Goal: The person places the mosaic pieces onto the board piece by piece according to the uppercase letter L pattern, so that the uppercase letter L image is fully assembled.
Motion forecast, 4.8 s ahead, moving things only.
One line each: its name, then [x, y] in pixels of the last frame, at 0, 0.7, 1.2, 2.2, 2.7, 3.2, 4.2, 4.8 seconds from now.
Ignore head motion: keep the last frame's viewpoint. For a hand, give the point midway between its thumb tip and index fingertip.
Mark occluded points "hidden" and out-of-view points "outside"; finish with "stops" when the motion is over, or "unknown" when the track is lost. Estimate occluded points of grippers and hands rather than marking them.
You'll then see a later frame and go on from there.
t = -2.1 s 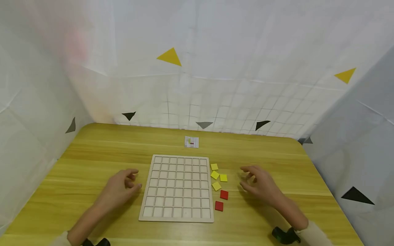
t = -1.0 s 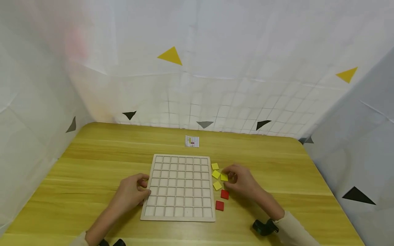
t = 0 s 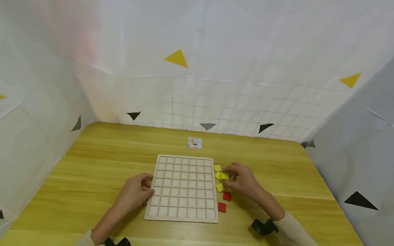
yellow square mosaic tile: [225, 176] [214, 173] [206, 171] [191, 168] [184, 168] [179, 167] stops
right hand: [228, 178] [217, 175] [209, 173] [194, 169] [186, 169] [182, 168] [180, 168] [186, 165]

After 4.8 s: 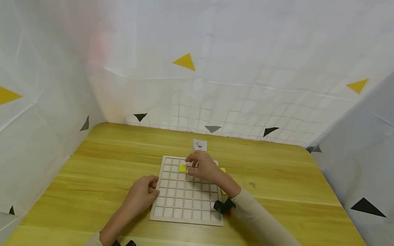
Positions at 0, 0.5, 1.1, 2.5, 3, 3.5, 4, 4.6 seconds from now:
yellow square mosaic tile: [223, 170] hidden hidden [222, 170] [223, 169] [224, 168] [221, 166] [215, 166]
right hand: [191, 166] [207, 162] [222, 163] [227, 171] [226, 170] [227, 169] [225, 168] [217, 168]

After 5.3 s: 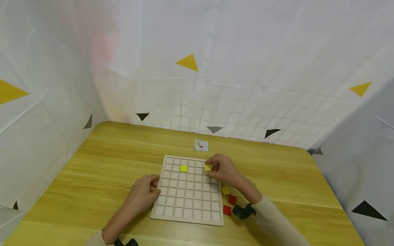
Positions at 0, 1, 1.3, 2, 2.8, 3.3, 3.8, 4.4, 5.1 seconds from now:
yellow square mosaic tile: [208, 167] [195, 171] [191, 172] [184, 175] stops
right hand: [211, 170] [198, 173] [194, 174] [187, 176] [186, 176] [186, 176] [195, 170] [207, 165] [223, 167]

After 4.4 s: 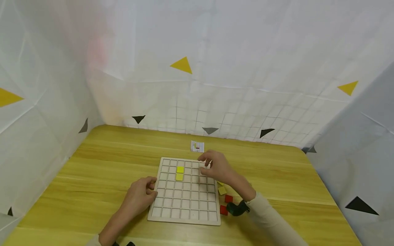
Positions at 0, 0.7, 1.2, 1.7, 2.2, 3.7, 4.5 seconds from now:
yellow square mosaic tile: [220, 183] [220, 183] [220, 183] [222, 180] [222, 178] [222, 174] [216, 173]
right hand: [203, 165] [219, 167] [223, 174] [223, 180] [224, 179] [225, 176] [219, 174]

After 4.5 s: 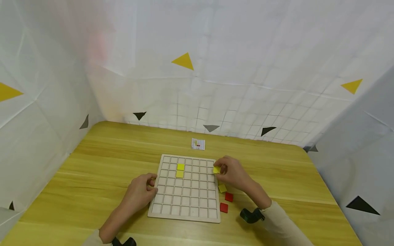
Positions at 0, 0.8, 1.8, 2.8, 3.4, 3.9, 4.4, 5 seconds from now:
yellow square mosaic tile: [217, 170] [207, 171] [190, 177] [183, 180] [180, 181] stops
right hand: [219, 172] [209, 173] [193, 179] [185, 182] stops

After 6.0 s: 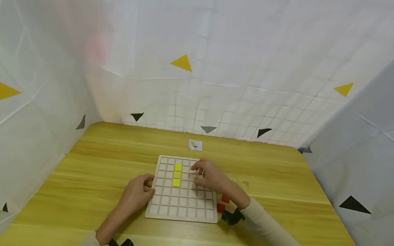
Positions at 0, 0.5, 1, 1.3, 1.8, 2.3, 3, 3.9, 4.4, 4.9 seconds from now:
yellow square mosaic tile: [220, 188] [220, 188] [220, 188] [220, 188] [220, 188] [220, 188] [219, 188] [222, 185] [219, 182] [213, 181]
right hand: [197, 175] [208, 173] [220, 173] [225, 175] [227, 183] [227, 188] [222, 190] [224, 187] [221, 185] [215, 184]

